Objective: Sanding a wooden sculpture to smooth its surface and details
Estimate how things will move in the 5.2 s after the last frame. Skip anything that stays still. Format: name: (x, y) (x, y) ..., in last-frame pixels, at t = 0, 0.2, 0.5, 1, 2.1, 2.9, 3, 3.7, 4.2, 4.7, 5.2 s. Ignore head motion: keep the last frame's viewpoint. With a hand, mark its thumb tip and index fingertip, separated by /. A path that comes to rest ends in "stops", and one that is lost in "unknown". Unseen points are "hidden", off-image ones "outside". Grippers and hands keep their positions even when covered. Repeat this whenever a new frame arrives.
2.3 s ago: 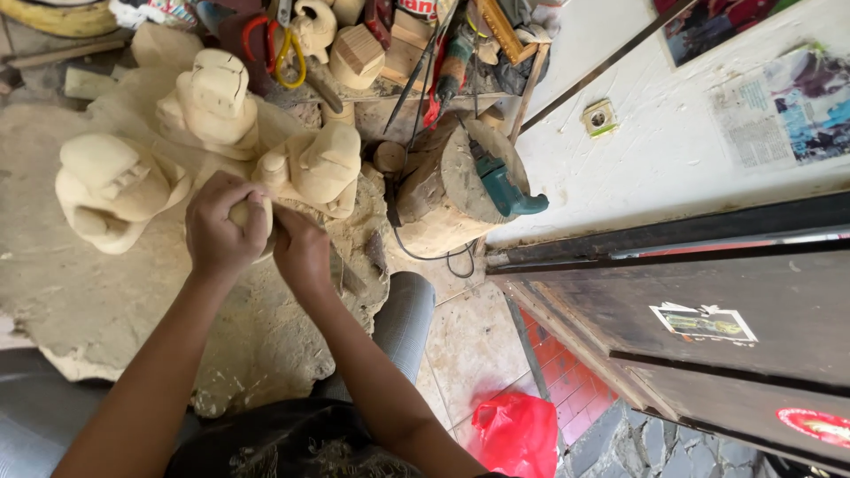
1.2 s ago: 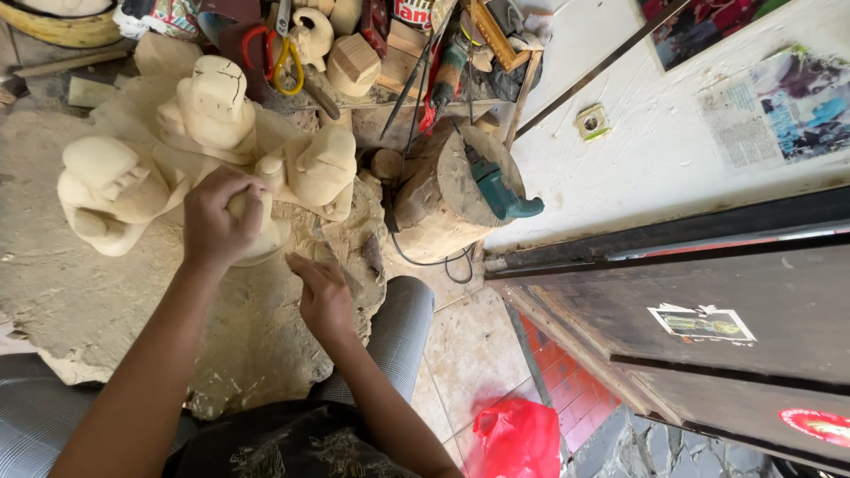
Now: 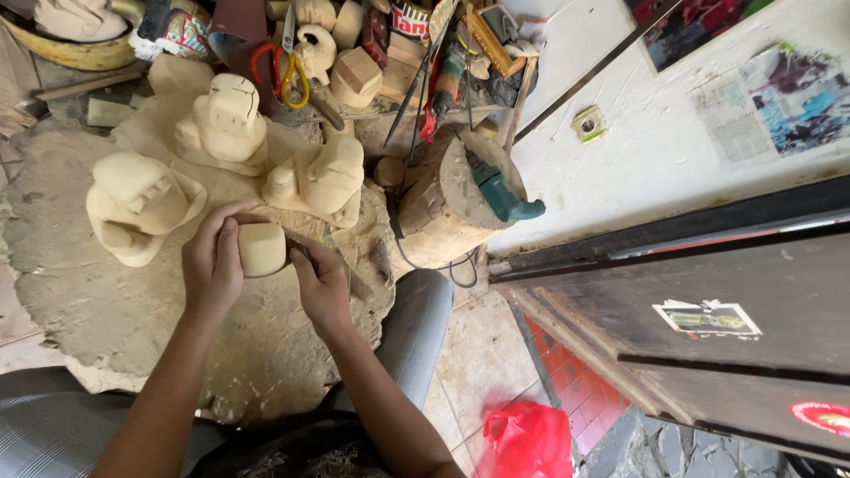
dark reddish-brown sandpaper piece: (292, 246) (290, 248) (278, 269) (305, 244) hidden (280, 198) (278, 198) (264, 195) stops
left hand: (227, 220)/(255, 205) (230, 215)/(253, 211) (241, 183)/(260, 192) (246, 221)/(256, 222) (270, 215)/(275, 217) stops
right hand: (295, 250)/(286, 227) (292, 260)/(286, 234) (284, 272)/(281, 249) (307, 246)/(307, 243) (287, 221)/(270, 194) (277, 210)/(266, 194) (289, 233)/(277, 202) (268, 189)/(254, 202) (267, 191)/(255, 192) (266, 187)/(257, 199) (266, 194)/(259, 199)

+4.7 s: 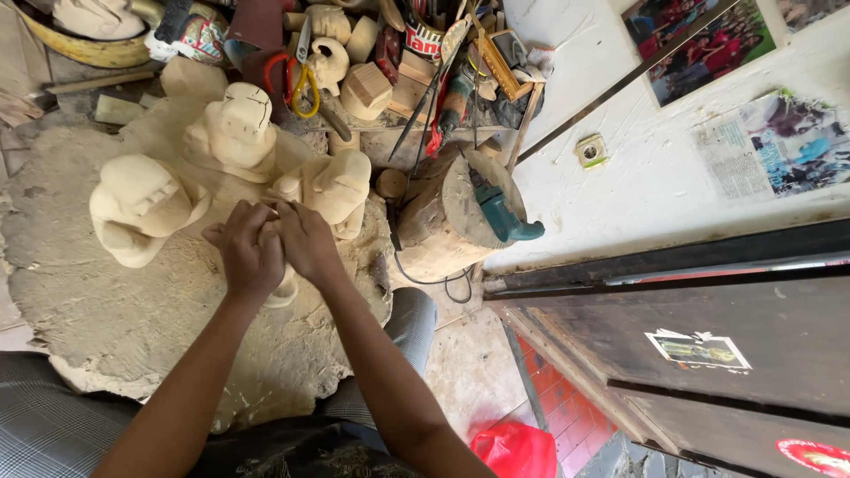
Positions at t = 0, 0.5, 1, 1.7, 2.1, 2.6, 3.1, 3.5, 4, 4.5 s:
dark reddish-brown sandpaper piece: (272, 202) (278, 203) (277, 200) (286, 206) (291, 210) (291, 208) hidden hidden hidden hidden
right hand: (275, 194)/(265, 204) (275, 201)/(267, 205) (275, 193)/(264, 198) (298, 249)/(292, 217) (291, 226)/(281, 207) (294, 226)/(287, 205) (290, 237)/(283, 208) (267, 201)/(268, 203) (274, 195)/(269, 196) (274, 195)/(263, 204)

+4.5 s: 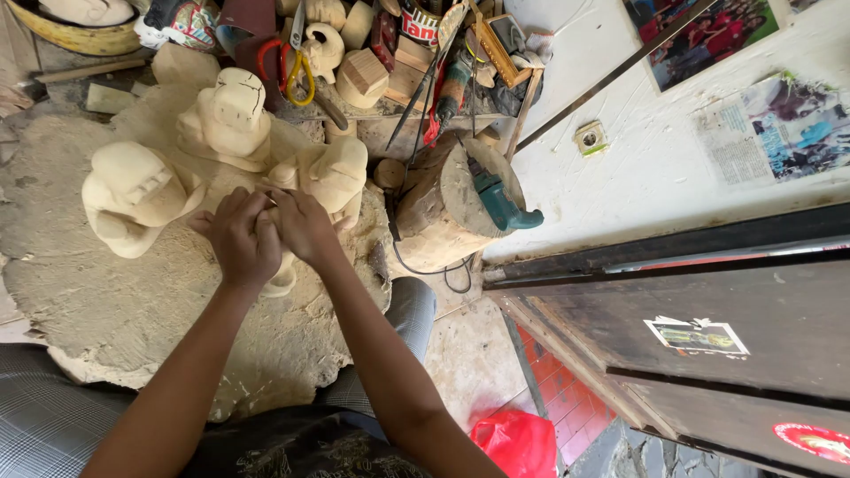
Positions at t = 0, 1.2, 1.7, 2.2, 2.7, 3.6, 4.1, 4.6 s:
small pale wooden sculpture: (276, 250) (263, 247) (266, 245) (266, 248) (260, 252) (257, 251) (258, 248) (264, 248)
dark reddish-brown sandpaper piece: hidden (335, 269) (316, 260) (303, 264) (303, 264) (303, 264) hidden hidden
dusty gray folded sandpaper piece: hidden hidden hidden (334, 275) (331, 272) (332, 249) (280, 233) (287, 238)
left hand: (269, 215)/(270, 215) (278, 218)/(276, 206) (285, 220)/(282, 213) (244, 204)/(263, 211) (252, 212)/(257, 211) (252, 223)/(247, 200) (256, 218)/(266, 213) (259, 226)/(264, 218)
right hand: (266, 183)/(256, 193) (342, 258)/(327, 252) (323, 253)/(319, 250) (363, 277)/(369, 261) (340, 267)/(338, 260) (328, 247)/(319, 234) (277, 236)/(274, 215) (292, 245)/(282, 225)

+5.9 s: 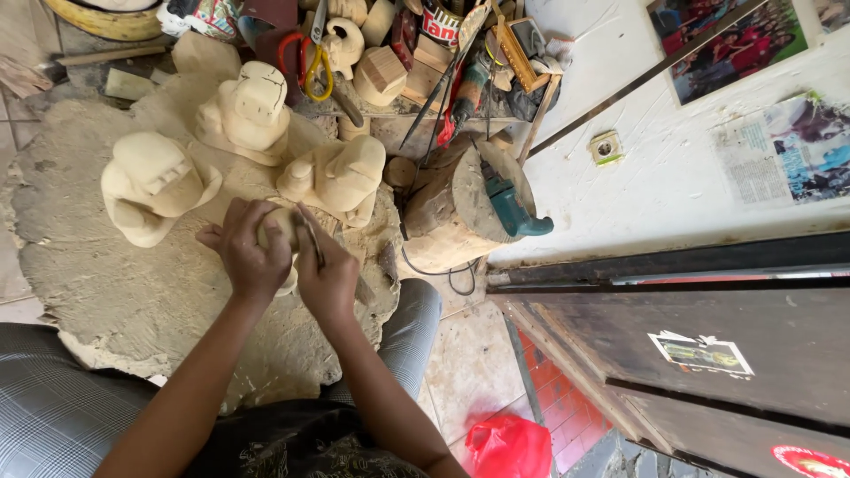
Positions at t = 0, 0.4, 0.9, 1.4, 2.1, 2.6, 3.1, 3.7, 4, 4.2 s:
dusty gray folded sandpaper piece: (308, 234) (304, 229) (305, 238) (312, 239) (308, 209) (311, 216) (314, 239) (308, 225) (315, 240) (308, 211)
right hand: (307, 232)/(295, 220) (298, 225)/(287, 211) (303, 235)/(296, 217) (304, 239)/(298, 221) (296, 201)/(288, 192) (303, 214)/(294, 199) (309, 240)/(298, 217) (298, 217)/(292, 205) (308, 237)/(299, 218) (298, 204)/(290, 194)

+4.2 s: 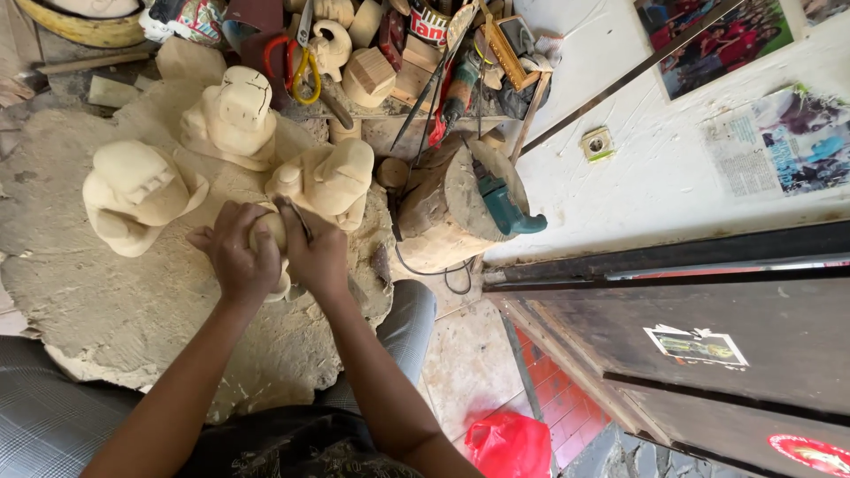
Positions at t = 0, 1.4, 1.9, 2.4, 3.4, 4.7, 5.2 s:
dusty gray folded sandpaper piece: (295, 218) (304, 232) (285, 243) (284, 240) (291, 248) (298, 237) (300, 243)
right hand: (284, 210)/(276, 200) (293, 225)/(285, 215) (291, 263)/(284, 232) (295, 256)/(284, 228) (297, 257)/(291, 231) (292, 232)/(284, 215) (299, 238)/(289, 219)

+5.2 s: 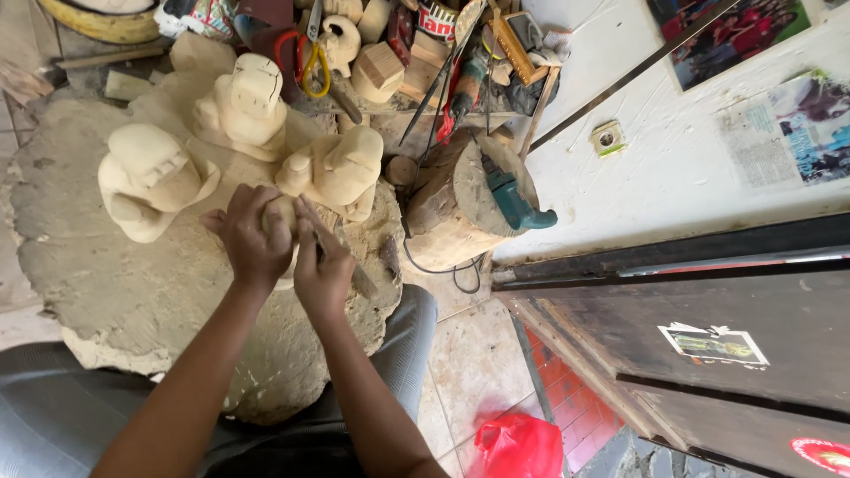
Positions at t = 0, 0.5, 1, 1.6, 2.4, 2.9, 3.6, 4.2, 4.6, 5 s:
dusty gray folded sandpaper piece: (308, 228) (303, 217) (301, 203) (307, 233) (306, 236) (322, 261) (313, 239) (305, 209) (301, 203) (325, 266)
right hand: (307, 223)/(297, 204) (299, 211)/(291, 191) (288, 192)/(280, 178) (299, 225)/(292, 203) (299, 226)/(289, 206) (331, 252)/(313, 238) (309, 236)/(304, 216) (300, 203)/(289, 189) (293, 195)/(282, 185) (340, 260)/(327, 253)

